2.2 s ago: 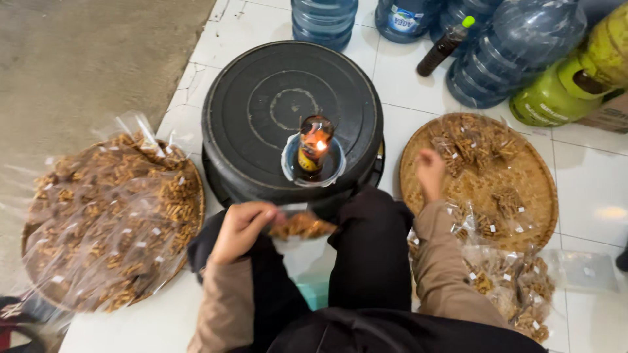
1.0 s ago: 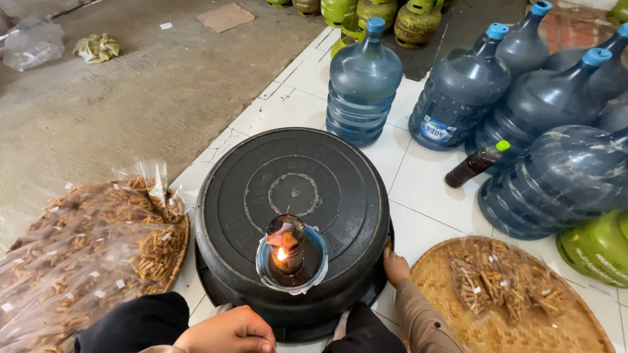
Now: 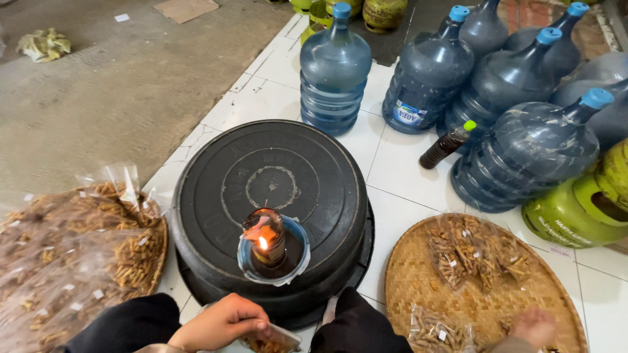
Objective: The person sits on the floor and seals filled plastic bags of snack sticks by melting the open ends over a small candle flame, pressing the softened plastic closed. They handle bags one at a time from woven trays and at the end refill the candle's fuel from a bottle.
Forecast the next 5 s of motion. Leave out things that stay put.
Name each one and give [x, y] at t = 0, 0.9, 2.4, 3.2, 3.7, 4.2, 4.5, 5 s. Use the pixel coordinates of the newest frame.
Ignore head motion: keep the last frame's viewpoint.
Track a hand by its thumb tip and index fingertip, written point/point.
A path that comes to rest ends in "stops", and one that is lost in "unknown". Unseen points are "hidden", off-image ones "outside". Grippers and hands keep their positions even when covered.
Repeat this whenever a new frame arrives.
clear bag of snack sticks: [270, 342] [305, 344] [317, 301] [314, 298] [317, 294] [317, 289] [316, 287] [317, 281]
small orange lighter: [515, 286] [541, 331] [541, 331] [541, 331] hidden hidden hidden hidden
left hand: [265, 326]/[266, 334] [291, 316]/[296, 313] [293, 256]/[303, 257] [288, 254]/[294, 253] [289, 252]/[293, 250] [289, 250]/[292, 246] [287, 249]/[290, 246] [288, 244]/[288, 241]
right hand: [545, 290]/[548, 300] [306, 312]/[304, 304] [321, 236]/[318, 238] [317, 235]/[315, 236] [324, 231]/[321, 232] [327, 228]/[324, 230] [330, 226]/[327, 228] [335, 225]/[333, 226]

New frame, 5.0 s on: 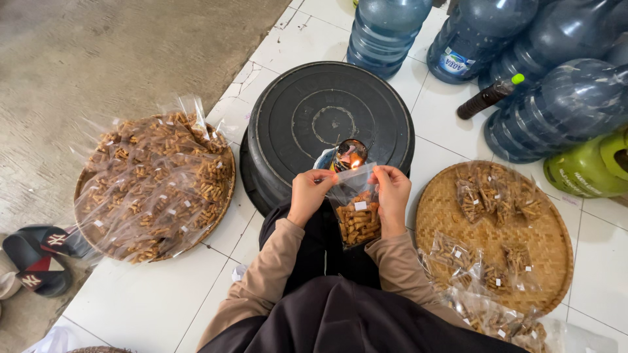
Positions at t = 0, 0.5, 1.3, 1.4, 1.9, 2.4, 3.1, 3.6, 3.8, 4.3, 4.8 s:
clear bag of snack sticks: [357, 209] [360, 208] [369, 207] [370, 207] [377, 207] [378, 208] [374, 208] [369, 208] [367, 207] [358, 209] [354, 212]
left hand: [334, 177]/[333, 175] [335, 173]/[333, 171] [343, 171]/[343, 170] [345, 170]/[345, 170] [353, 167]/[354, 167] [356, 169]/[356, 168] [348, 170]/[348, 168] [340, 171]/[343, 169] [337, 172]/[340, 171] [324, 177]/[328, 176] [313, 187]/[320, 185]
right hand: [377, 164]/[374, 164] [383, 163]/[380, 163] [397, 164]/[394, 166] [399, 163]/[396, 166] [408, 165]/[407, 167] [411, 168]/[409, 169] [405, 168]/[402, 169] [398, 165]/[396, 166] [394, 164]/[391, 165] [379, 163]/[378, 164] [367, 165]/[364, 166]

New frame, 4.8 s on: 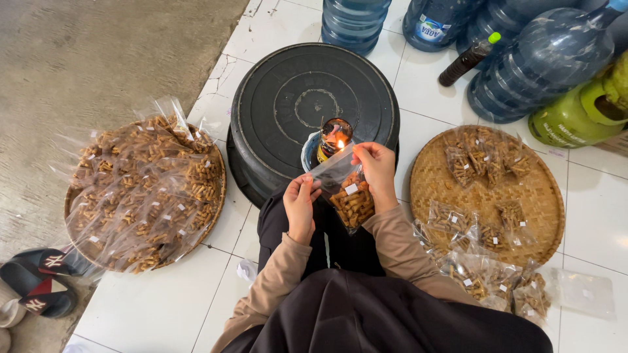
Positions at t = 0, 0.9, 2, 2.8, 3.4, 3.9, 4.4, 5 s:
clear bag of snack sticks: [348, 193] [349, 190] [364, 182] [365, 182] [354, 186] [346, 191] [342, 204] [351, 205]
left hand: [305, 174]/[312, 172] [307, 169]/[312, 170] [331, 149]/[336, 149] [331, 150]/[335, 150] [312, 162]/[317, 162] [303, 170]/[308, 171] [321, 187]/[306, 176] [341, 194]/[344, 187]
right hand: [355, 145]/[353, 146] [356, 140]/[354, 142] [384, 133]/[382, 134] [386, 135]/[383, 136] [364, 136]/[363, 139] [353, 141]/[352, 143] [364, 171]/[362, 171] [344, 224]/[344, 186]

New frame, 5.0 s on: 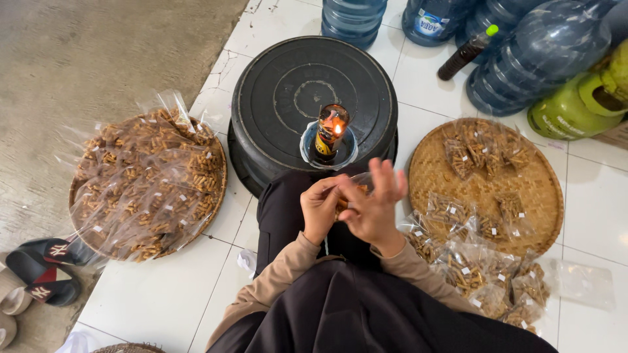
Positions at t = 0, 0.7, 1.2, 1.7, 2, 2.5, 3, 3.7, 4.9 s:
clear bag of snack sticks: [350, 196] [354, 197] [412, 220] [450, 224] hidden hidden hidden [442, 215] [442, 215]
clear bag of snack sticks: hidden hidden hidden hidden hidden [454, 157] [407, 190] [338, 207] [343, 212]
left hand: [340, 186]/[343, 179] [341, 187]/[343, 181] [396, 211]/[402, 206] [396, 199]/[397, 189] [403, 235]/[406, 226] [410, 240]/[411, 227] [378, 185]/[366, 158] [311, 189]/[335, 178] [331, 193]/[333, 188]
right hand: [342, 212]/[343, 175] [396, 183]/[405, 156] [439, 207]/[430, 202] [467, 212]/[462, 215] [421, 184]/[425, 174] [450, 163]/[452, 154] [431, 194]/[431, 188] [369, 205]/[337, 191] [368, 184]/[353, 184]

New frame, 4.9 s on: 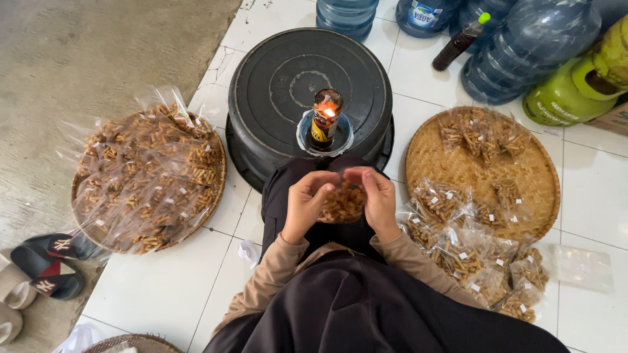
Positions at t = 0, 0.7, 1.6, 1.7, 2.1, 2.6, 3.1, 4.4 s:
clear bag of snack sticks: [341, 201] [332, 203] [334, 208] [334, 209] [333, 211] [334, 217] [353, 198] [343, 186]
left hand: [329, 183]/[331, 178] [316, 178]/[312, 163] [329, 172]/[327, 171] [329, 174]/[327, 173] [323, 180]/[321, 178] [326, 190]/[322, 184] [342, 168]/[344, 173] [325, 152]/[328, 156]
right hand: [365, 173]/[350, 173] [355, 168]/[350, 161] [339, 175]/[340, 172] [336, 175]/[337, 173] [338, 177]/[340, 175] [333, 184]/[333, 184] [359, 149]/[357, 158] [342, 141]/[341, 141]

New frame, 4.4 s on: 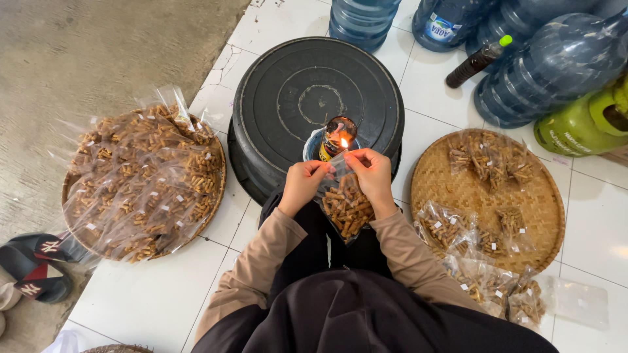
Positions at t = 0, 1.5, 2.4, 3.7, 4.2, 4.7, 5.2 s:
clear bag of snack sticks: [345, 202] [345, 197] [345, 193] [353, 188] [357, 186] stops
left hand: [329, 165]/[332, 170] [330, 157]/[333, 163] [328, 156]/[329, 154] [328, 152]/[326, 153] [329, 152]/[327, 153] [332, 150]/[330, 148] [333, 150]/[332, 150]
right hand: [348, 156]/[346, 155] [352, 149]/[351, 149] [355, 145]/[355, 145] [369, 140]/[369, 141] [374, 139]/[375, 141] [379, 137]/[379, 139] [382, 138]/[382, 140]

